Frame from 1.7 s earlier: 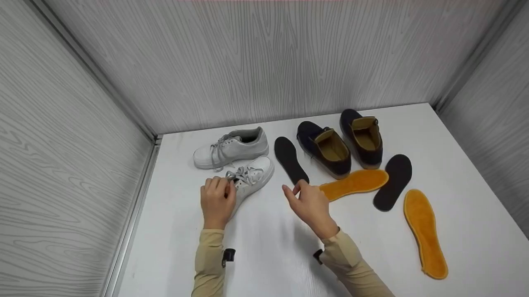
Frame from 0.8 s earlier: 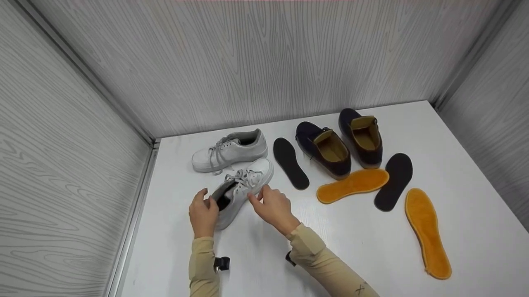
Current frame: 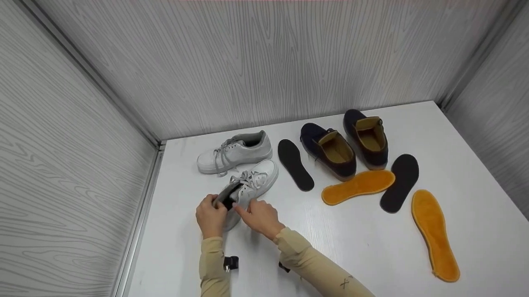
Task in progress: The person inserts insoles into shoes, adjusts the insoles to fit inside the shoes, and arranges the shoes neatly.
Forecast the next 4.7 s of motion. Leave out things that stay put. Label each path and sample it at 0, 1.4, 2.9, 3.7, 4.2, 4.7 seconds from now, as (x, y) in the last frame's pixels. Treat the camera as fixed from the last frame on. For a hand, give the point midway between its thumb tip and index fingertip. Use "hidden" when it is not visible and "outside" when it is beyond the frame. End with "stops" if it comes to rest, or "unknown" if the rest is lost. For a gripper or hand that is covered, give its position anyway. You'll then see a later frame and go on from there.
white sneaker: (246, 192) (247, 191) (252, 193) (275, 205) (285, 214) (284, 216)
left hand: (216, 195) (218, 195) (226, 209) (254, 224) (267, 231) (268, 231)
right hand: (238, 206) (236, 205) (248, 204) (280, 214) (290, 224) (294, 224)

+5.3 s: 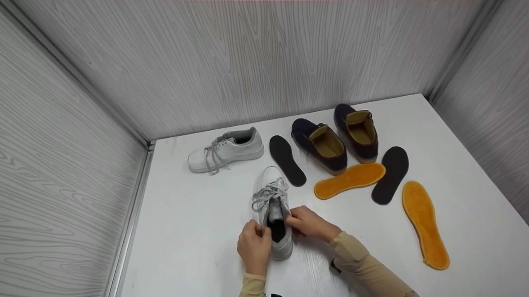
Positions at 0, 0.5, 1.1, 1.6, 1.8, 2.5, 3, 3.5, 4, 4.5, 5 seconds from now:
left hand: (259, 228) (260, 226) (263, 211) (264, 204) (263, 202) (262, 193) (261, 184) (263, 183) (267, 185) (268, 189) (264, 186)
right hand: (287, 220) (287, 217) (279, 205) (274, 202) (273, 199) (271, 190) (268, 180) stops

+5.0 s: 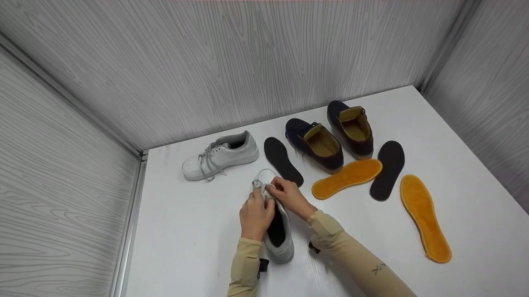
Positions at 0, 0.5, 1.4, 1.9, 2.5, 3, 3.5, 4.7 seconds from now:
left hand: (261, 191) (257, 189) (257, 192) (258, 185) (253, 173) (255, 169) (259, 158) (264, 157)
right hand: (266, 185) (269, 184) (271, 183) (267, 181) (283, 171) (287, 175) stops

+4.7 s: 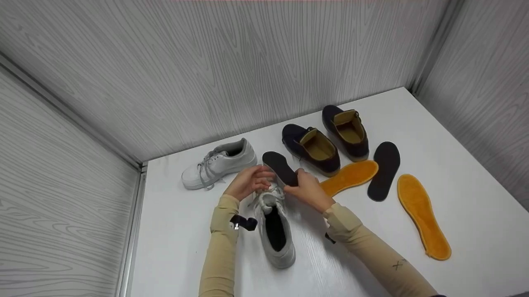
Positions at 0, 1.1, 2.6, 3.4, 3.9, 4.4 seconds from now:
black insole: (283, 172) (269, 179) (281, 205) (282, 206) stops
left hand: (262, 164) (253, 158) (269, 176) (271, 175) (273, 178) (269, 176)
right hand: (287, 179) (271, 194) (273, 191) (275, 190) (278, 192) (274, 198)

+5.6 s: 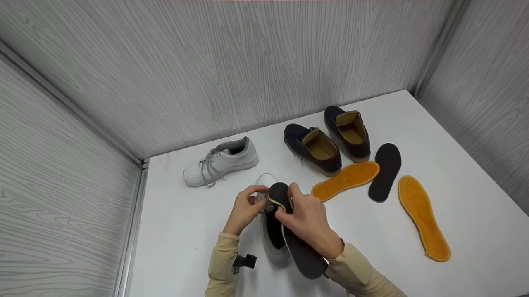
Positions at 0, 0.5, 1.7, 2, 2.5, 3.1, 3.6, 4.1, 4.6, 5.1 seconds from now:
black insole: (294, 235) (297, 251) (282, 247) (279, 241) (278, 238) (276, 227) (276, 218) (275, 224) (275, 221) (275, 219)
right hand: (282, 200) (281, 217) (271, 225) (274, 238) (272, 234) (267, 233) (266, 229) (268, 245) (268, 239) (270, 234)

